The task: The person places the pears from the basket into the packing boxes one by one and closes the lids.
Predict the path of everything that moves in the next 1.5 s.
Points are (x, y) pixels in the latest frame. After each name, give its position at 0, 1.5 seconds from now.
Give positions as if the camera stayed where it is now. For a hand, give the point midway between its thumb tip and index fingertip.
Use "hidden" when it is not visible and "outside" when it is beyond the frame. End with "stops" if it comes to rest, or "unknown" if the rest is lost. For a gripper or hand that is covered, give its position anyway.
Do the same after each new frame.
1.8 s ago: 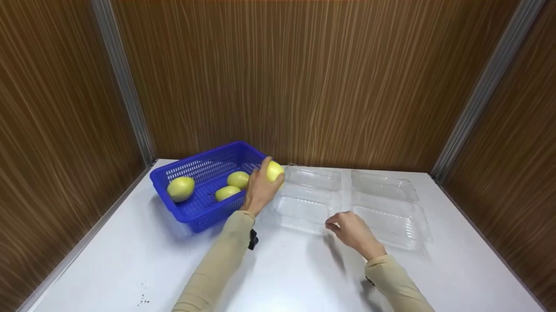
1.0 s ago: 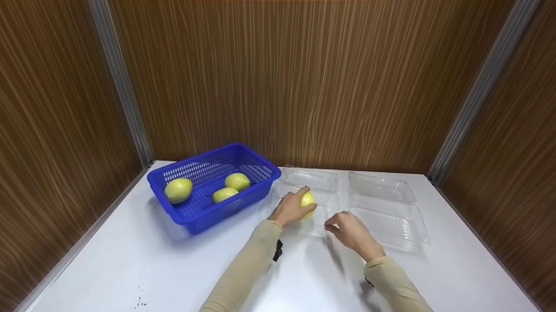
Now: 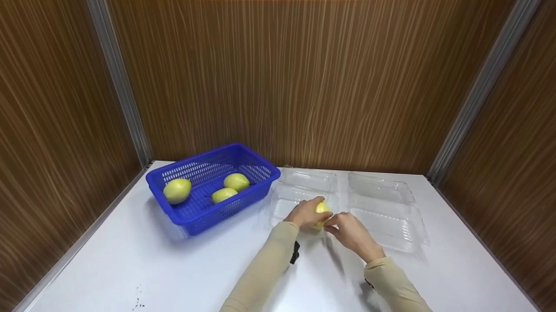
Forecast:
left hand: (333, 203) (296, 181)

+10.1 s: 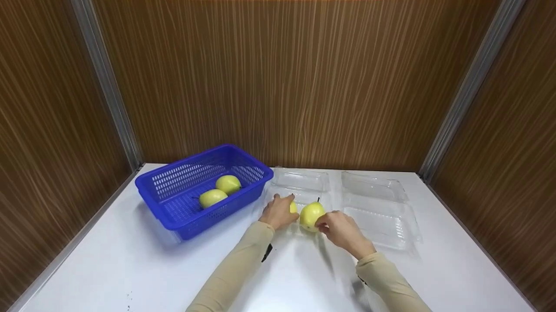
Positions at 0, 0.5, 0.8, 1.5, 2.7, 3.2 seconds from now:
yellow pear: (312, 217) (312, 217) (312, 217) (308, 226) (303, 232) (306, 232)
yellow pear: (287, 210) (285, 209) (284, 210) (279, 212) (272, 216) (275, 216)
left hand: (300, 203) (297, 203) (291, 204) (278, 208) (268, 215) (273, 214)
right hand: (322, 227) (323, 228) (323, 230) (316, 227) (329, 193) (338, 185)

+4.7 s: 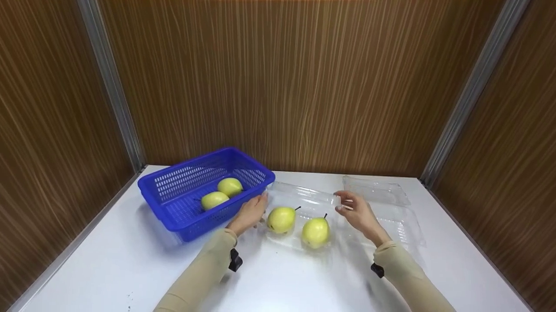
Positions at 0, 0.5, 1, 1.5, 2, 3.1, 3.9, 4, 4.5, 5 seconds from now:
yellow pear: (315, 232) (315, 233) (315, 232) (316, 232) (318, 229) (318, 229) (316, 229) (315, 227) (316, 219) (318, 206)
yellow pear: (281, 220) (281, 219) (281, 218) (281, 217) (282, 216) (281, 218) (281, 213) (281, 212) (283, 206) (286, 194)
clear plastic clamshell box: (301, 218) (300, 220) (300, 221) (300, 221) (301, 220) (300, 221) (299, 218) (299, 216) (300, 208) (304, 197)
left hand: (272, 196) (271, 197) (271, 210) (272, 212) (272, 215) (271, 219) (269, 212) (269, 211) (271, 204) (278, 198)
right hand: (340, 199) (340, 210) (341, 228) (337, 233) (339, 230) (339, 232) (337, 231) (335, 231) (335, 221) (334, 210)

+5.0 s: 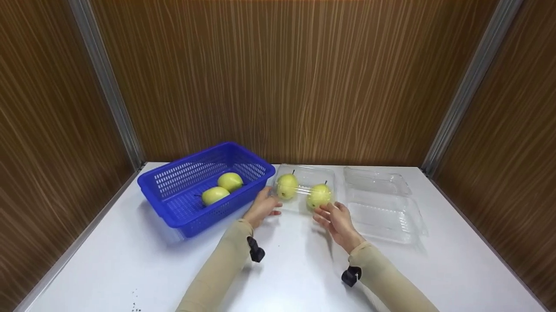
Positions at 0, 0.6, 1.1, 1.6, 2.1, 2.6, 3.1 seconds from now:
yellow pear: (320, 198) (320, 190) (320, 184) stops
clear plastic clamshell box: (305, 190) (305, 182) (306, 177) stops
left hand: (279, 191) (283, 189) (284, 187) (295, 190) (318, 204) (301, 197) (265, 179)
right hand: (335, 202) (330, 192) (327, 187) (337, 191) (352, 209) (341, 208) (300, 204)

